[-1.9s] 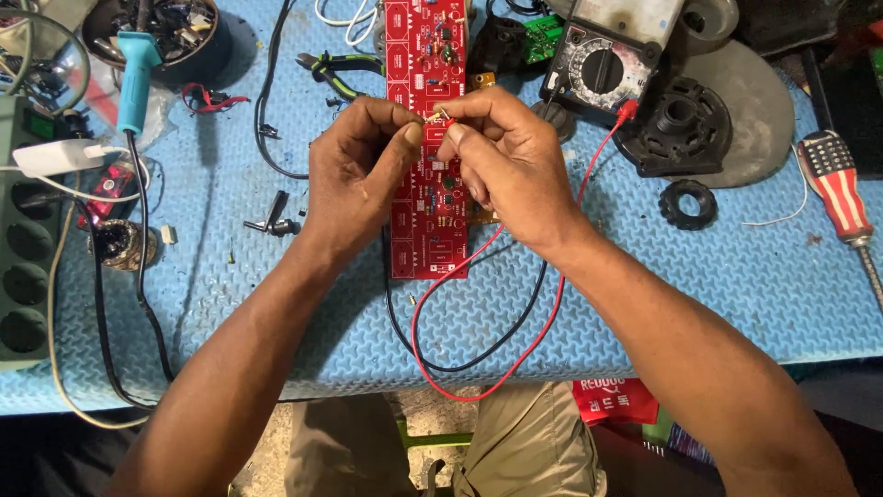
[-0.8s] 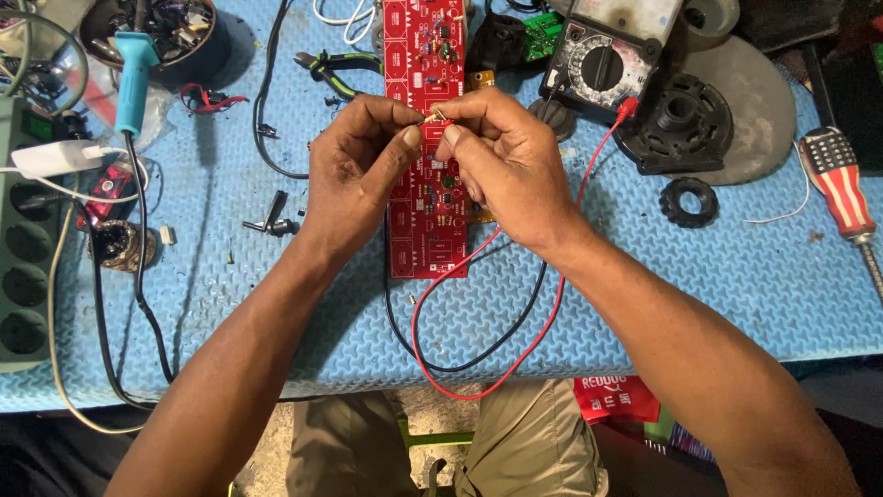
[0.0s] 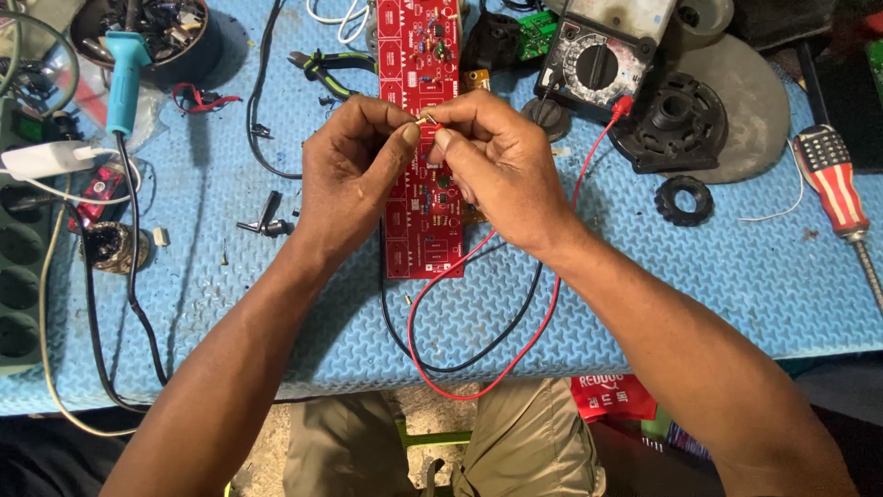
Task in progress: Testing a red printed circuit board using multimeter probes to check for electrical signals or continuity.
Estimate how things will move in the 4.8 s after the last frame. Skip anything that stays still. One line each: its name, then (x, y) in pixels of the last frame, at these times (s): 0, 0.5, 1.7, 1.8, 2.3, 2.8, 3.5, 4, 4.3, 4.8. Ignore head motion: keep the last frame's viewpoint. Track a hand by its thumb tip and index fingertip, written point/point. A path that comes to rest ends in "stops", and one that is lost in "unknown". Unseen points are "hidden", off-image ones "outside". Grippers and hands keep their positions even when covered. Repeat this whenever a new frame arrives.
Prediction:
red multimeter probe: (441, 128) (440, 129) hidden hidden hidden (461, 133) (461, 133) (485, 130) stops
right hand: (445, 138)/(431, 122) (444, 138)/(430, 124) (432, 136)/(435, 144) (432, 136)/(435, 144) (433, 137)/(434, 144) (430, 138)/(432, 131) (430, 140)/(421, 124) (434, 129)/(431, 122) (429, 136)/(441, 127) (428, 138)/(430, 129)

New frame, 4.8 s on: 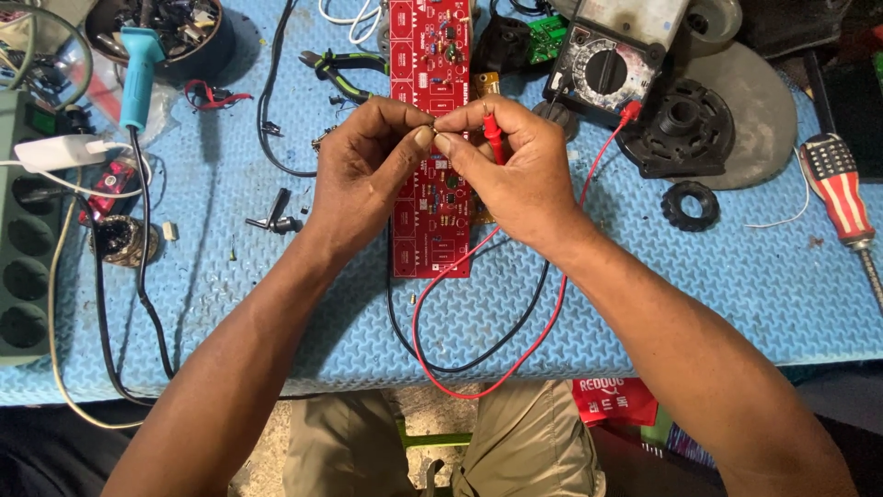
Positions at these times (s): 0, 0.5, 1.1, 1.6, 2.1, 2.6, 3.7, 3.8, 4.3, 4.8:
red multimeter probe: (494, 137) (497, 135) (497, 135) (455, 132) (461, 147) (473, 165) stops
black multimeter probe: hidden hidden hidden (364, 150) (375, 145) (380, 151) stops
small resistor: (433, 128) (437, 128) (434, 126) (415, 114) (423, 122) (428, 130) stops
left hand: (426, 134)/(429, 129) (427, 130)/(428, 139) (426, 129)/(428, 132) (400, 116)/(406, 120) (410, 121)/(413, 126) (411, 128)/(413, 130) (412, 130)/(415, 133) stops
right hand: (440, 138)/(442, 129) (436, 139)/(448, 130) (446, 143)/(446, 121) (472, 129)/(432, 107) (440, 148)/(422, 115) (440, 143)/(423, 123) (444, 145)/(425, 133) stops

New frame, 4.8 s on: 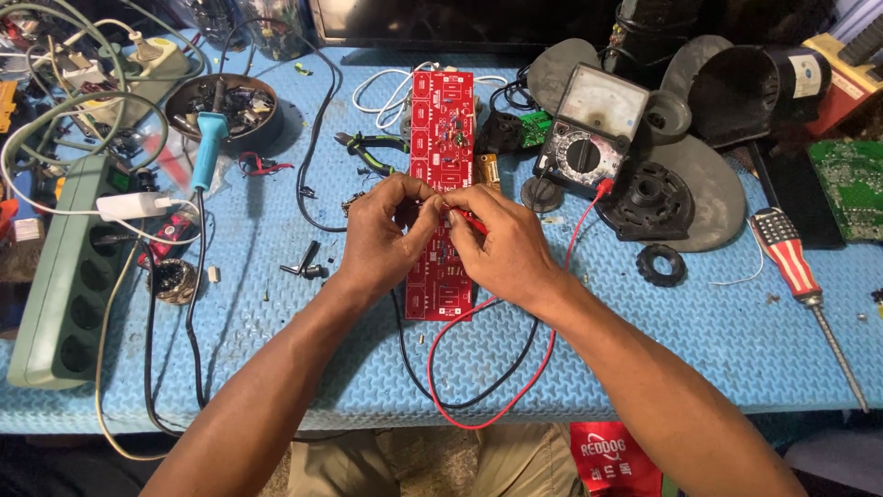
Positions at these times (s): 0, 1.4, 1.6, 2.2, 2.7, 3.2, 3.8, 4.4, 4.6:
left hand: (433, 200)/(433, 203) (431, 198)/(432, 203) (431, 197)/(432, 203) (430, 193)/(430, 201) (423, 190)/(427, 197) (431, 194)/(431, 201) (424, 190)/(428, 196) (405, 192)/(406, 195) (405, 196)/(402, 206)
right hand: (454, 212)/(440, 202) (454, 210)/(443, 204) (454, 211)/(441, 202) (452, 205)/(441, 197) (463, 200)/(451, 180) (464, 199)/(447, 189) (468, 191)/(458, 176) outside/(839, 225) outside/(881, 398)

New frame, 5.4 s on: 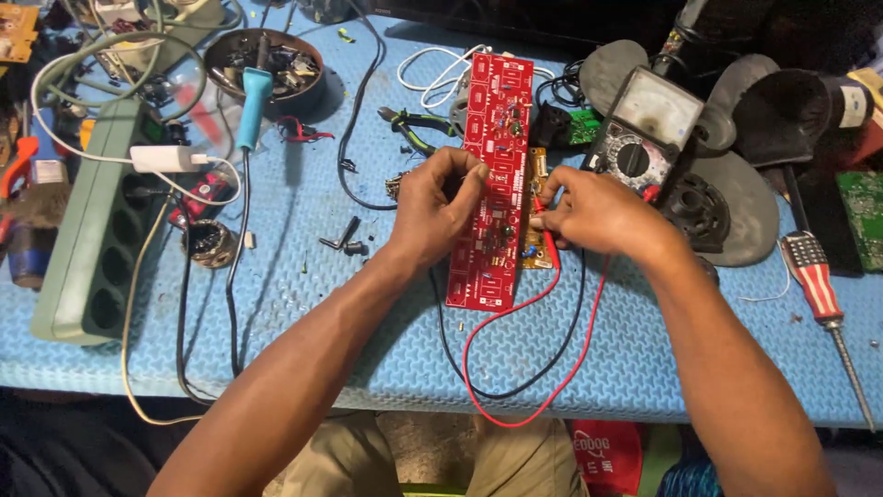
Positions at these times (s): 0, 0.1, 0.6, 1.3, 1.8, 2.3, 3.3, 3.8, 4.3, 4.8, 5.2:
red multimeter probe: (546, 232) (550, 230) (536, 183) (533, 214) stops
right hand: (546, 222)/(548, 206) (545, 225)/(545, 210) (537, 195)/(517, 142) (513, 193)/(505, 165) (513, 190)/(504, 171) (519, 186)/(507, 170) (515, 188)/(504, 171) (512, 187)/(503, 173) (512, 191)/(504, 167) (510, 193)/(502, 165) (511, 191)/(503, 176)

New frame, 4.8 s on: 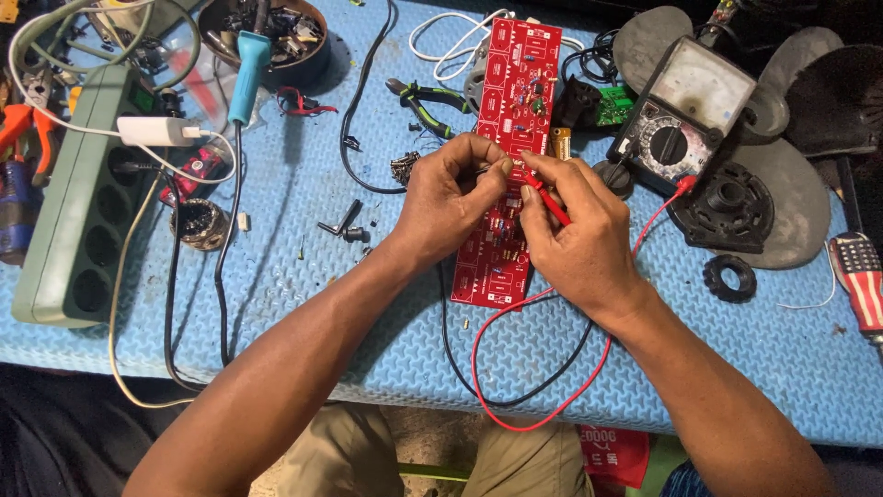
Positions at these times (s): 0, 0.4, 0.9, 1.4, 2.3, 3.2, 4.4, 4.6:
red multimeter probe: (552, 204) (553, 203) (552, 203) (559, 196) (568, 194) stops
left hand: (504, 166)/(508, 164) (505, 165)/(509, 165) (501, 164)/(507, 166) (491, 155)/(497, 155) (509, 167)/(513, 165) (511, 164)/(519, 170) (520, 176)/(521, 174) (517, 174)/(519, 173)
right hand: (528, 182)/(521, 150) (529, 181)/(521, 163) (529, 181)/(521, 163) (542, 178)/(534, 156) (538, 177)/(534, 157) (532, 173)/(527, 171) (535, 178)/(526, 179) (535, 177)/(526, 172)

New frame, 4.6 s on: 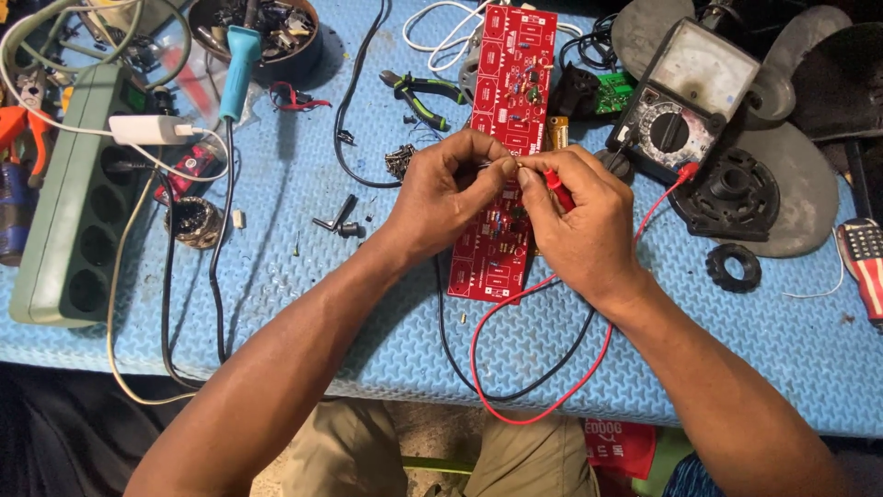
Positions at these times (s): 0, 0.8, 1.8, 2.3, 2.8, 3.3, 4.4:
red multimeter probe: (559, 189) (552, 195) (590, 189) (612, 186) (567, 192) (558, 192) (575, 193)
small resistor: (519, 163) (512, 153) (487, 132) (495, 137) (513, 157) (517, 167) (522, 162)
left hand: (509, 164)/(511, 164) (501, 156)/(505, 157) (478, 134)/(481, 140) (486, 136)/(489, 139) (503, 158)/(506, 160) (506, 163)/(510, 166) (504, 158)/(516, 157)
right hand: (527, 167)/(518, 162) (533, 173)/(518, 148) (642, 474)/outside (539, 208)/(539, 209) (527, 168)/(529, 157) (525, 173)/(527, 168) (538, 167)/(535, 163)

